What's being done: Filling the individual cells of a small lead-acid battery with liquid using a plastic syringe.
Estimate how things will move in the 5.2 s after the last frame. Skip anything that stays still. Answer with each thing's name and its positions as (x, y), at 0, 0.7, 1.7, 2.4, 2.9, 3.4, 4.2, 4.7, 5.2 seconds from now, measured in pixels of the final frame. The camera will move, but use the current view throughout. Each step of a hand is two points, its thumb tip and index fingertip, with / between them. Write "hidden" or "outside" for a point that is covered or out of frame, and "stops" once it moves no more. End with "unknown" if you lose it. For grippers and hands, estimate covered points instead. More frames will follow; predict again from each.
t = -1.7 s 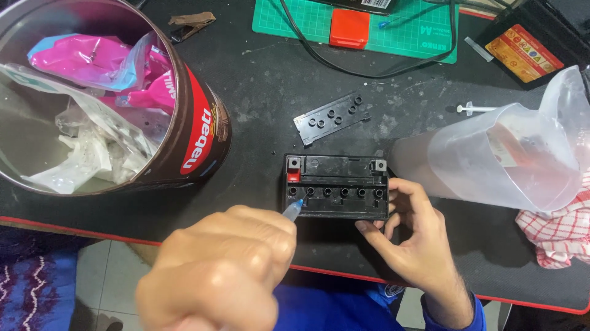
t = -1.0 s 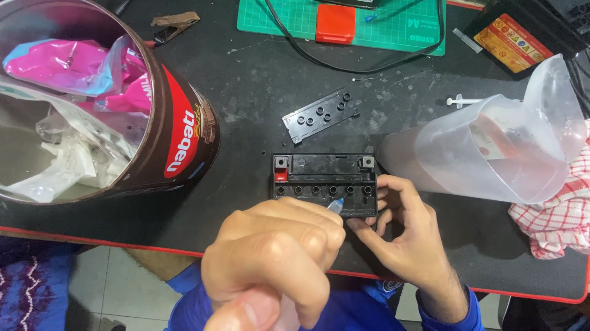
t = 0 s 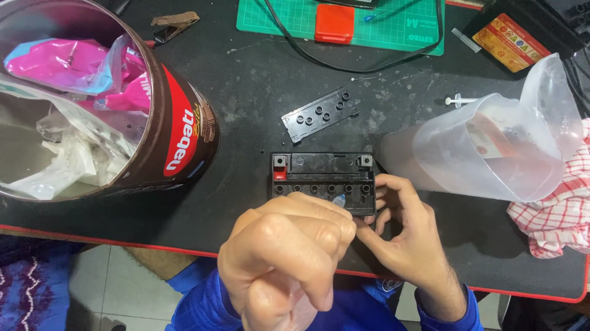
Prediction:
plastic syringe with blue needle hub and white plunger: (338, 201) (370, 208) (382, 199) (313, 224) (209, 241) (211, 235) (227, 251) (407, 224) outside
left hand: (272, 282)/(328, 285) (330, 275)/(351, 290) (322, 274)/(362, 286) outside/(240, 329) outside outside outside unknown
right hand: (358, 225)/(371, 184) (357, 224)/(371, 185) (355, 222)/(370, 184) (351, 224)/(373, 184) (356, 219)/(371, 184) (356, 220)/(373, 186) (356, 224)/(373, 186) (461, 297)/(481, 240) outside

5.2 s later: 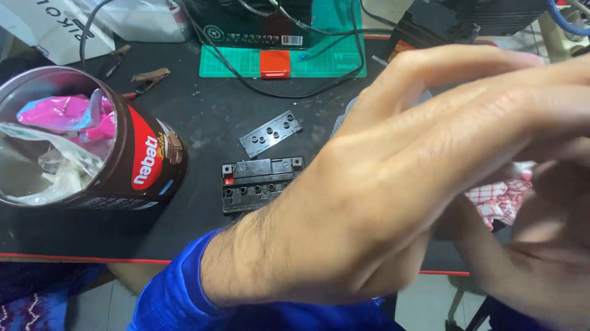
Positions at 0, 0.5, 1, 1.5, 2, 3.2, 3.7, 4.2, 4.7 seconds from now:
plastic syringe with blue needle hub and white plunger: (338, 145) (444, 116) (409, 122) (402, 99) hidden hidden (417, 127) (417, 126) (417, 132)
left hand: (560, 162)/(510, 187) (469, 119)/(459, 125) (374, 112)/(373, 127) (387, 108)/(387, 129) (400, 99)/(395, 138) (397, 99)/(394, 124) (393, 103)/(388, 131) (396, 104)/(403, 115) (409, 95)/(409, 111)
right hand: (468, 216)/(518, 176) (430, 139)/(499, 118) (387, 128)/(411, 101) (409, 118)/(393, 128) (414, 107)/(401, 130) (410, 120)/(403, 131) (392, 131)/(407, 144) (395, 131)/(406, 142) (396, 134)/(390, 125)

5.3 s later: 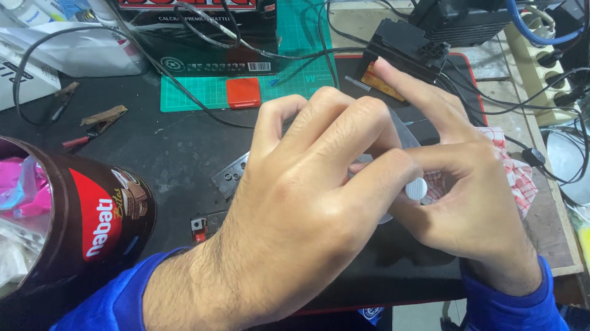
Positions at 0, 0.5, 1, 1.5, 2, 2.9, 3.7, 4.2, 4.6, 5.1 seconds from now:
plastic syringe with blue needle hub and white plunger: (414, 188) (414, 183) (415, 186) (404, 182) (420, 195) (420, 193) (372, 185) (339, 168) (329, 200) (272, 265)
left hand: (376, 136)/(422, 156) (385, 141)/(389, 170) (366, 133)/(397, 168) (372, 146)/(379, 176) (378, 139)/(431, 163) (390, 154)/(401, 179) (358, 172)/(385, 171) (374, 206)/(390, 155) unknown
right hand: (380, 174)/(356, 176) (374, 178)/(375, 171) (377, 182)/(355, 172) (369, 179)/(362, 173) (379, 187)/(356, 166) (383, 184)/(370, 183) (423, 167)/(418, 156) (431, 203)/(426, 193) (442, 216)/(438, 206) (443, 222)/(433, 223)

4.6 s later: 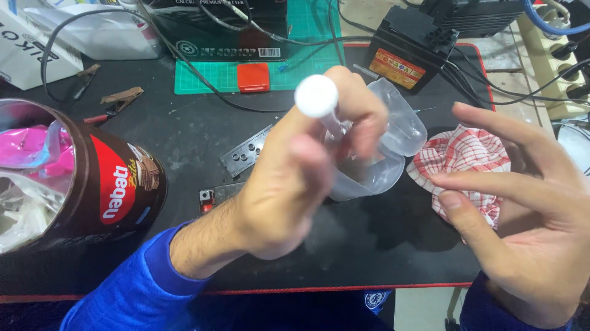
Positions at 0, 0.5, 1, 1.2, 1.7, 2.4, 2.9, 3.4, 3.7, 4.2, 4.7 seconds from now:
plastic syringe with blue needle hub and white plunger: (332, 123) (280, 162) outside outside (37, 296) (51, 272) (53, 266) (58, 268) (66, 277) (82, 267) (94, 262)
right hand: (444, 186)/(440, 175) (446, 195)/(436, 196) (419, 252)/(385, 276) (359, 265)/(337, 274) (302, 232)/(308, 254) (275, 240)/(283, 185) (277, 238)/(282, 187) (278, 238)/(281, 189) (277, 238)/(281, 189) (279, 238)/(283, 187) (279, 238)/(285, 184)

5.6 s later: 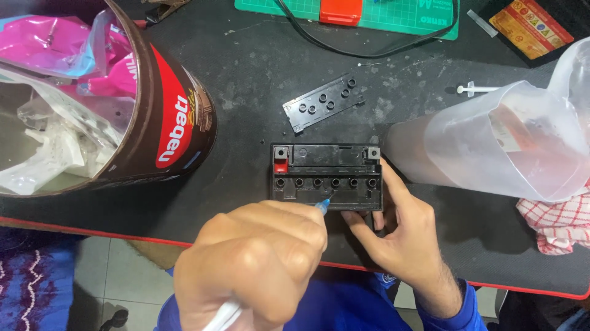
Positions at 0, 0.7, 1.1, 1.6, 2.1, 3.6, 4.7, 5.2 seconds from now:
plastic syringe with blue needle hub and white plunger: (230, 310) (283, 283) (291, 285) (318, 205) (260, 215) (369, 205) (377, 195) (266, 228)
left hand: (283, 299)/(273, 313) (233, 311)/(314, 296) (249, 305)/(323, 296) (233, 312)/(272, 320) outside/(220, 321) (291, 281)/(329, 299) (328, 274)/(340, 282) outside

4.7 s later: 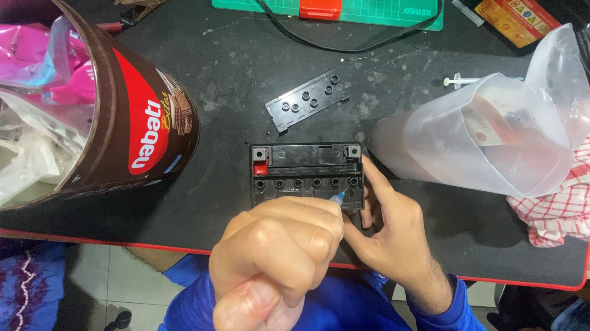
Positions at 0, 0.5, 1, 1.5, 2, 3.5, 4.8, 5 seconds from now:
plastic syringe with blue needle hub and white plunger: (336, 200) (216, 239) (191, 244) (202, 241) (212, 239) hidden outside outside
left hand: (278, 285)/(301, 291) outside outside outside outside unknown
right hand: (341, 213)/(359, 153) (338, 215)/(356, 153) (336, 212)/(352, 158) (336, 213)/(349, 160) (338, 214)/(357, 154) outside (541, 129)/outside (553, 115)/(578, 105)

